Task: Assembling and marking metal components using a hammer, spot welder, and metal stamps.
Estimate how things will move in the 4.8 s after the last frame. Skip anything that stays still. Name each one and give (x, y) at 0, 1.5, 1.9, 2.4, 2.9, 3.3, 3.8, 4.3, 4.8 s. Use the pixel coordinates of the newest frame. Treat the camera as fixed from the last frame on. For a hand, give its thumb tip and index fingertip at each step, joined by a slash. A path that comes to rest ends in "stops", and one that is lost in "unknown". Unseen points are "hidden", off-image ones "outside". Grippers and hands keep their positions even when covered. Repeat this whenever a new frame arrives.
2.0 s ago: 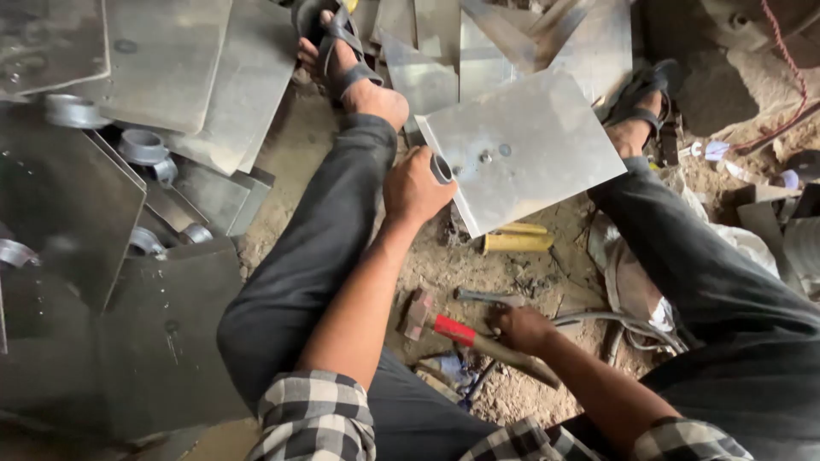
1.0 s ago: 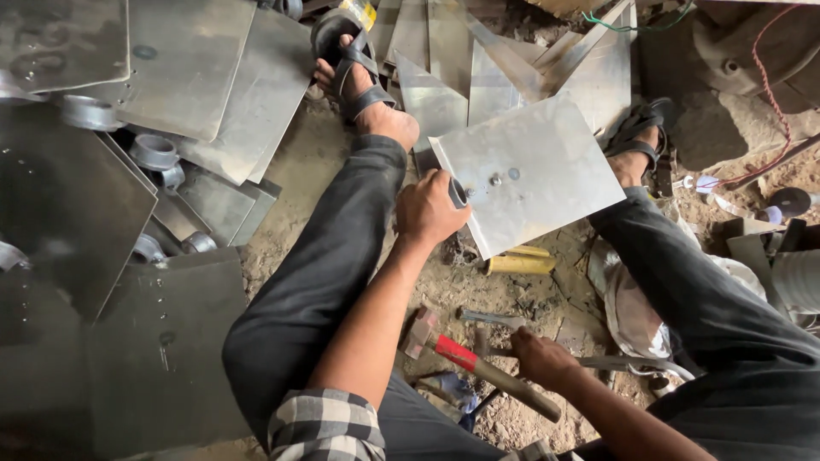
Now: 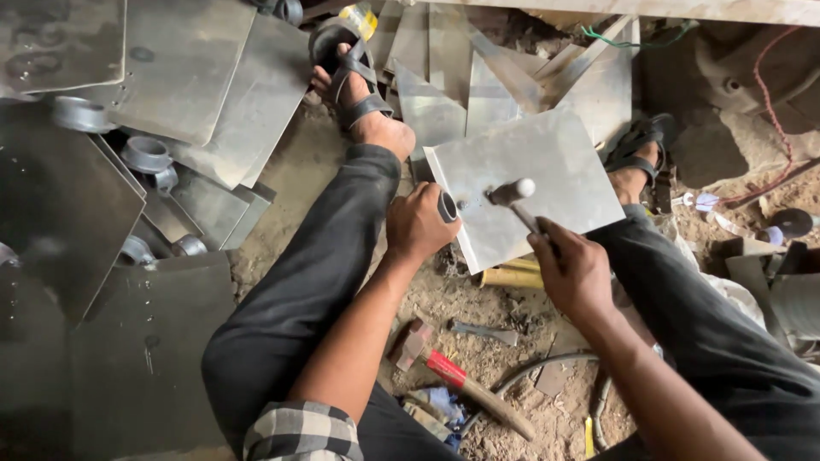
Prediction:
steel hoe blade with ring socket: (523, 187) (524, 186) (518, 185) (525, 180) (524, 188) (512, 202) (515, 206) (519, 201) (509, 185)
small metal-handled hammer: (528, 220) (515, 224) (512, 222) (516, 206) (516, 215) (514, 329) (500, 368) stops
left hand: (455, 213)/(442, 198) (450, 209)/(437, 201) (446, 209)/(432, 201) (446, 209)/(432, 200) (448, 215)/(433, 201) (434, 223)/(416, 200) (434, 235)/(418, 199) (436, 233)/(419, 195) (436, 231)/(409, 191)
right hand: (534, 236)/(540, 218) (522, 243)/(513, 219) (521, 240)/(514, 220) (520, 219)/(518, 200) (524, 232)/(519, 217) (521, 348)/(511, 323) (507, 382)/(497, 373) (513, 358)/(505, 342) (483, 353)/(469, 330)

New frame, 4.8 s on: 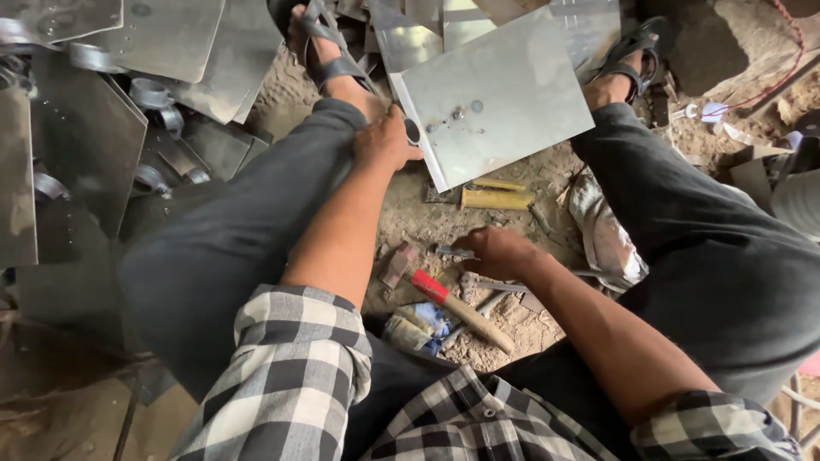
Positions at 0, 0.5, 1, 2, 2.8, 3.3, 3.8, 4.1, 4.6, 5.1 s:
left hand: (419, 154)/(392, 115) (421, 158)/(396, 121) (419, 152)/(395, 117) (421, 148)/(396, 121) (421, 143)/(398, 119) (421, 143)/(398, 120) (419, 137)/(399, 118) (417, 138)/(398, 119) (418, 139)/(398, 115) (412, 133)/(395, 113)
right hand: (461, 265)/(450, 246) (471, 267)/(464, 253) (488, 271)/(490, 272) (495, 279)/(502, 281) (527, 234)/(516, 230) (534, 235)/(520, 229) (474, 175)/(475, 181) (445, 113)/(445, 109) (447, 132)/(444, 129) (481, 235)/(477, 225)

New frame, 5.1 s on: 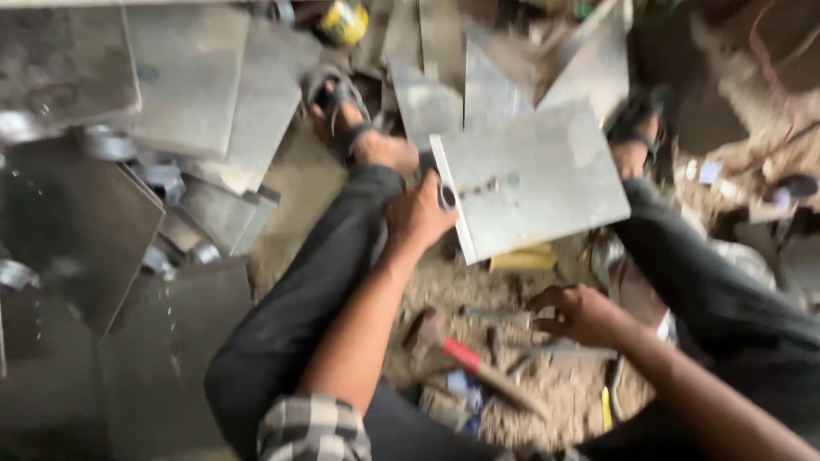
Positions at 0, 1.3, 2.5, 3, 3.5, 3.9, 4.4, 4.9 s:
steel hoe blade with ring socket: (528, 181) (527, 177) (535, 176) (536, 178) (535, 179) (536, 178) (533, 173) (515, 154)
yellow cloth-wrapped welding electrode holder: (441, 406) (441, 406) (431, 406) (429, 396) (464, 389) (553, 351) (587, 302) (584, 275)
left hand: (455, 204)/(436, 185) (453, 202)/(428, 186) (456, 204)/(431, 188) (454, 206)/(428, 189) (459, 210)/(430, 187) (459, 207)/(430, 186) (463, 209)/(432, 191) (468, 224)/(436, 199)
right hand: (533, 307)/(525, 295) (509, 344)/(509, 343) (440, 432)/(427, 388) (445, 409)/(432, 383) (480, 412)/(463, 370) (577, 392)/(547, 348) (607, 317)/(566, 295) (596, 309)/(575, 260)

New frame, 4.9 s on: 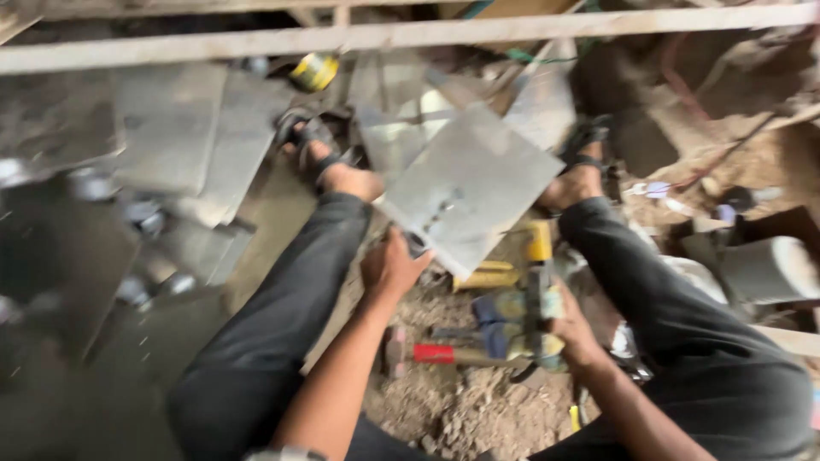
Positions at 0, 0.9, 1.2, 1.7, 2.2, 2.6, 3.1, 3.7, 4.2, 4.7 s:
steel hoe blade with ring socket: (469, 187) (487, 187) (488, 183) stops
yellow cloth-wrapped welding electrode holder: (539, 295) (510, 251) (497, 242) (491, 243) (488, 245) (491, 243) stops
left hand: (432, 254)/(400, 233) (436, 242)/(405, 231) (440, 246)/(406, 234) (445, 249)/(406, 234) stops
right hand: (552, 325)/(533, 281) (496, 281)/(527, 246) (483, 269)/(515, 242) (477, 273)/(513, 240) (475, 273)/(509, 241) (478, 271)/(506, 242) (477, 275)/(513, 246) (485, 277)/(508, 259) (481, 268)/(513, 238) (475, 274)/(514, 244)

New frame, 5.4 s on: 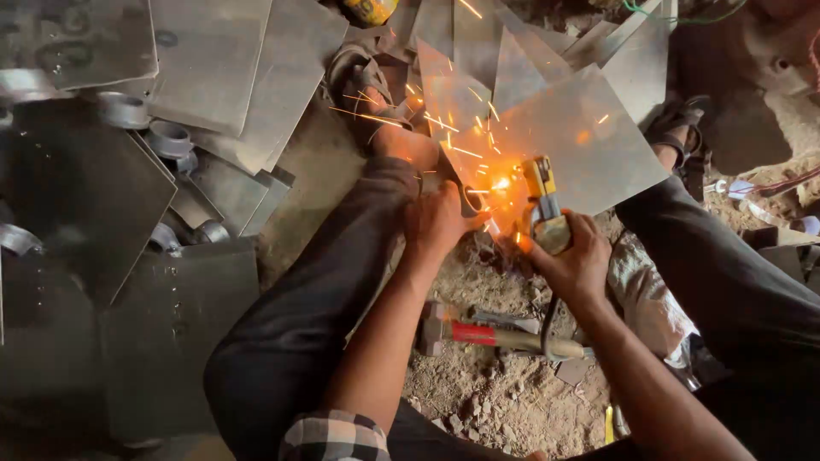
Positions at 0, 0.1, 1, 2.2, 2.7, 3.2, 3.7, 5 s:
yellow cloth-wrapped welding electrode holder: (547, 213) (540, 214) (537, 220) (534, 215) (548, 212) (538, 213) (534, 213) (420, 386)
right hand: (526, 243)/(562, 217) (519, 242)/(555, 215) (517, 245)/(537, 240) (514, 244)/(553, 220) (527, 238)/(564, 215) (515, 243)/(556, 216) (512, 241)/(553, 214) (431, 408)/(422, 368)

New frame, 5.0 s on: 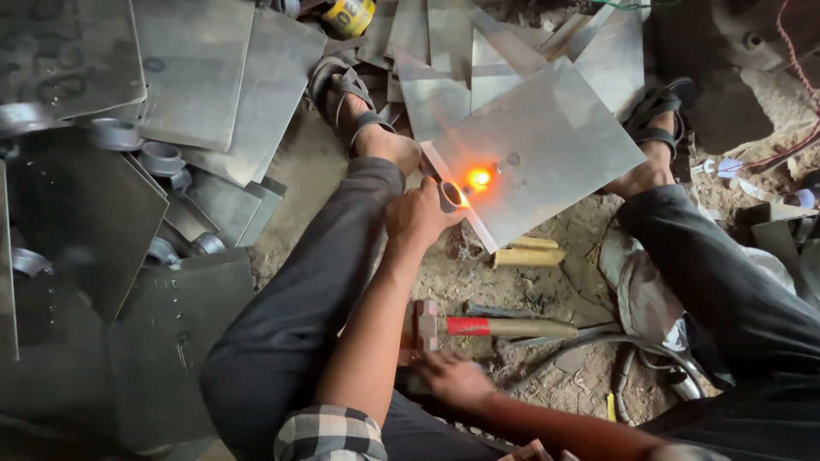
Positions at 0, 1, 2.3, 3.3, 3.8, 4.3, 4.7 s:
steel hoe blade with ring socket: (530, 154) (537, 171) (532, 156) (532, 165) (530, 156) stops
large hammer with red-banded handle: (484, 327) (512, 337) (554, 215) (604, 166) (528, 213) (630, 199) (637, 148)
right hand: (430, 404)/(421, 365) (521, 344)/(522, 345) (547, 235)/(570, 254) (603, 190)/(607, 228) (525, 229)/(540, 253) (550, 230)/(569, 250) (636, 196)/(650, 201)

